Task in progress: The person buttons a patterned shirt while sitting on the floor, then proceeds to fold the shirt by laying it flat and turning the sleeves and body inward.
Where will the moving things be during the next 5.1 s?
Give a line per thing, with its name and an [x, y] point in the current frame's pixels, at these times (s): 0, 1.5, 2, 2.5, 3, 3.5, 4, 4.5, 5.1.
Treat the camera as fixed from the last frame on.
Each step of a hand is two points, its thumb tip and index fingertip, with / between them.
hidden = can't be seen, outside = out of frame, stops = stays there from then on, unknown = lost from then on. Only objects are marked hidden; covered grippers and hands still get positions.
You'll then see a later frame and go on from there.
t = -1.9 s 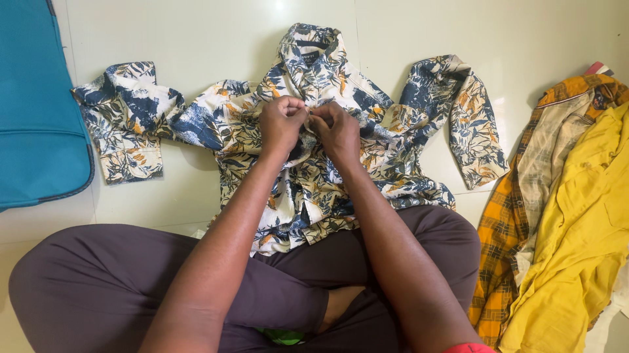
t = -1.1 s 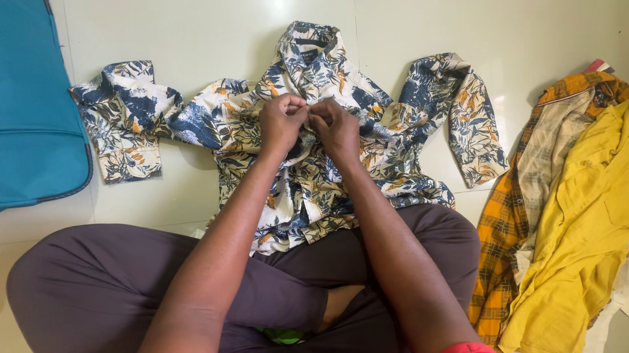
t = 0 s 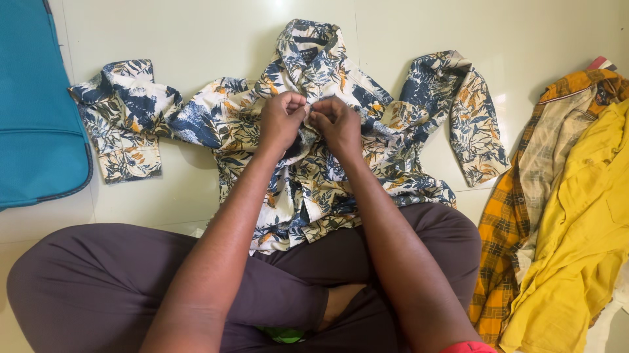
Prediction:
leaf-patterned shirt: [312, 159] [313, 153] [309, 150] [311, 147] [296, 141] [292, 140] [292, 132] [316, 115] [314, 117]
left hand: [307, 108]/[306, 104] [307, 113]/[287, 81] [286, 108]/[263, 79] [269, 106]/[232, 82] [237, 109]/[193, 99] [241, 111]/[198, 108] [238, 107]/[200, 110] [273, 120]/[264, 129] [238, 223]/[218, 187]
right hand: [314, 114]/[316, 109] [320, 116]/[330, 85] [319, 131]/[320, 95] [449, 121]/[471, 103] [391, 108]/[402, 92] [359, 105]/[377, 73] [292, 219]/[287, 213] [345, 161]/[353, 160] [350, 153]/[353, 144]

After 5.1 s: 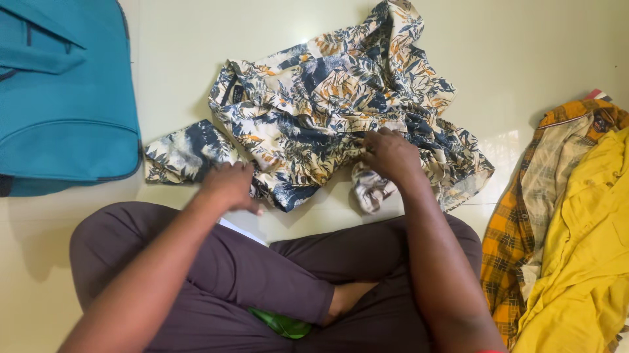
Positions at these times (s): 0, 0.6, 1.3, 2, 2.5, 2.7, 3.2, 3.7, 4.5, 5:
leaf-patterned shirt: [334, 120] [344, 137] [345, 132] [342, 109] [335, 99] [327, 96] [233, 210] [326, 93] [326, 90] [333, 96]
left hand: [259, 212]/[244, 180] [296, 217]/[274, 216] [304, 211]/[308, 206] [251, 117]/[247, 111] [218, 114]/[212, 86] [205, 102]/[210, 82] [132, 152]/[138, 147] outside [226, 128]/[224, 118] [237, 154]/[232, 141]
right hand: [365, 153]/[368, 146] [372, 172]/[372, 159] [395, 132]/[389, 133] [409, 124]/[405, 121] [420, 141]/[422, 114] [414, 157]/[415, 125] [371, 276]/[349, 276] [496, 72]/[514, 50] [402, 139]/[402, 146] [437, 142]/[448, 143]

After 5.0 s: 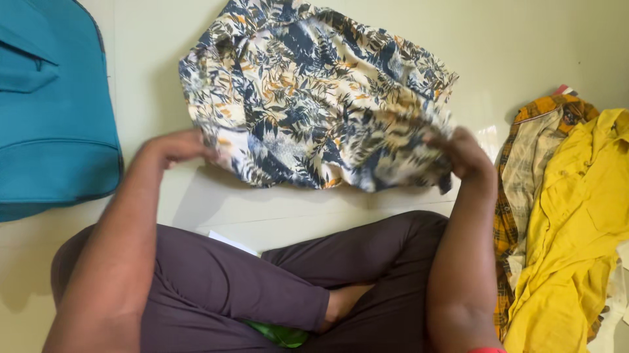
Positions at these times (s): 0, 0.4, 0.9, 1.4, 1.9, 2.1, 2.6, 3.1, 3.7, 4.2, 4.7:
leaf-patterned shirt: [314, 103] [316, 92] [321, 114] [318, 114] [315, 120] [315, 120] [303, 118] [326, 112] [330, 112] [340, 109] [335, 101]
left hand: [219, 168]/[214, 155] [230, 133]/[220, 115] [223, 198]/[210, 199] [221, 129]/[175, 99] [201, 143]/[177, 134] [239, 134]/[225, 124] [228, 109]/[213, 96] [220, 95]/[200, 69] [220, 94]/[215, 75] [307, 23]/[316, 2] [300, 28]/[306, 10]
right hand: [424, 145]/[435, 145] [438, 135]/[450, 115] [446, 160]/[466, 144] [451, 117]/[461, 122] [461, 126]/[464, 135] [456, 107]/[458, 115] [438, 101]/[442, 107] outside [402, 113]/[408, 87] [416, 129]/[419, 101] [416, 126]/[422, 99]

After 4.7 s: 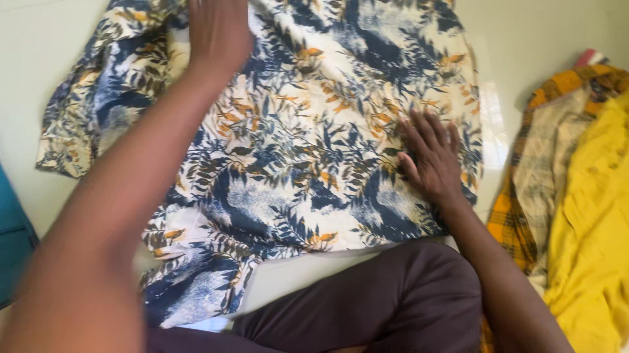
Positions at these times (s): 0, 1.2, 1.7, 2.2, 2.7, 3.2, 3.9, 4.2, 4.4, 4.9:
leaf-patterned shirt: [300, 127] [309, 143] [291, 140] [288, 143] [292, 141] [299, 139] [303, 134] [304, 138] [303, 137] [311, 148]
left hand: [245, 38]/[249, 14] [408, 268]/[419, 245] [357, 180]/[358, 176] [370, 186]/[375, 171] [394, 256]/[425, 254] [400, 257]/[410, 253] [401, 267]/[404, 263] [404, 267]/[405, 263] [403, 267]/[404, 263] [397, 250]/[400, 245]
right hand: [400, 152]/[405, 117] [475, 233]/[490, 214] [473, 151]/[472, 151] [462, 151]/[470, 138] [502, 158]/[493, 158] [427, 166]/[437, 163] [461, 158]/[479, 169] [485, 161]/[493, 154] [485, 166]/[498, 139] [446, 152]/[461, 125]

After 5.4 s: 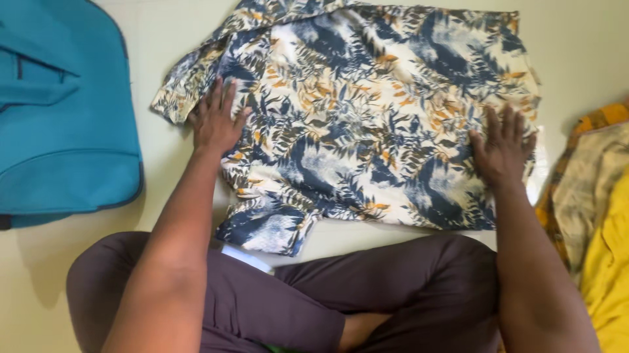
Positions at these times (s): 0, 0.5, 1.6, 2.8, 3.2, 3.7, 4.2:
leaf-patterned shirt: [364, 118] [365, 121] [354, 132] [340, 114] [356, 101] [361, 101] [363, 113]
left hand: [252, 105]/[234, 77] [247, 132]/[229, 97] [253, 13]/[235, 6] [205, 116]/[186, 109] [247, 171]/[232, 174] [241, 151]/[235, 146] [245, 197]/[241, 200]
right hand: [473, 131]/[491, 106] [472, 131]/[489, 104] [357, 142]/[361, 139] [397, 154]/[411, 116] [517, 189]/[525, 191] [510, 213]/[523, 193] [508, 226]/[518, 205]

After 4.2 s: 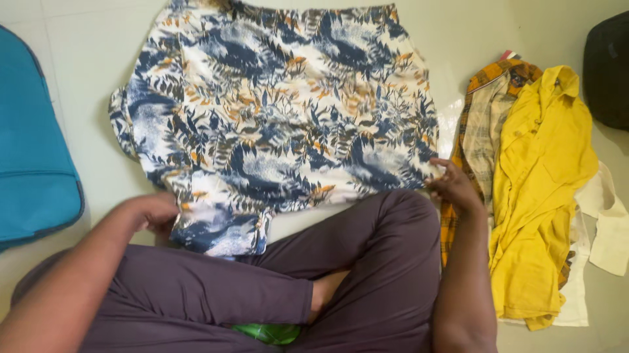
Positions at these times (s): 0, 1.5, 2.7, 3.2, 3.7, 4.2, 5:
leaf-patterned shirt: [285, 108] [265, 116] [271, 123] [263, 113] [270, 119] [270, 127] [270, 119]
left hand: [191, 214]/[188, 218] [203, 140]/[179, 111] [203, 140]/[180, 109] [203, 139]/[179, 109] [201, 134]/[178, 104] [323, 186]/[314, 149] [246, 172]/[232, 139]
right hand: [431, 180]/[435, 161] [360, 63]/[373, 47] [316, 47]/[316, 30] [347, 95]/[354, 64] [349, 117]/[354, 91] [354, 117]/[360, 91] [389, 152]/[394, 125]

